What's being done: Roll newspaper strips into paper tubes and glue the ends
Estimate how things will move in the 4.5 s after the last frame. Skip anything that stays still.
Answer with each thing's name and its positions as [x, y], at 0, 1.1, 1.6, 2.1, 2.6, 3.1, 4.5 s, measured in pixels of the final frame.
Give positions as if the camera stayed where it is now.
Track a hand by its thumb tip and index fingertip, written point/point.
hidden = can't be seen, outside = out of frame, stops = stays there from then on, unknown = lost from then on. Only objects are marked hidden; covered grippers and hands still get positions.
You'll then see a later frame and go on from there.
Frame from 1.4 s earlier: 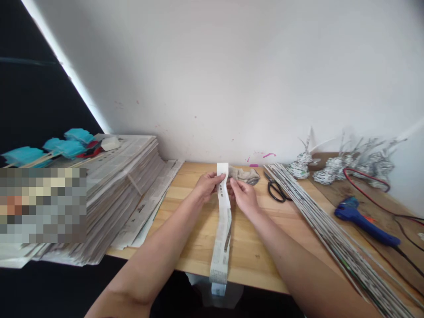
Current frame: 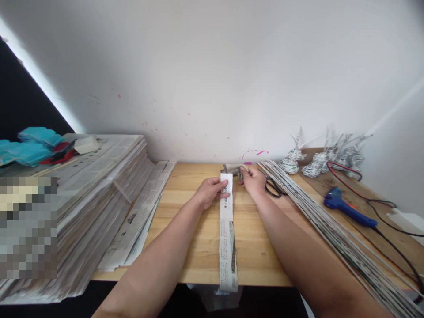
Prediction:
long newspaper strip: [227, 231] [228, 230] [223, 231] [222, 231] [221, 231] [216, 229] [217, 230]
right hand: [241, 168]/[240, 174] [232, 171]/[228, 175] [229, 176]/[226, 180] [228, 177]/[223, 179] [228, 177]/[224, 181] [228, 177]/[225, 180] [227, 173]/[230, 179]

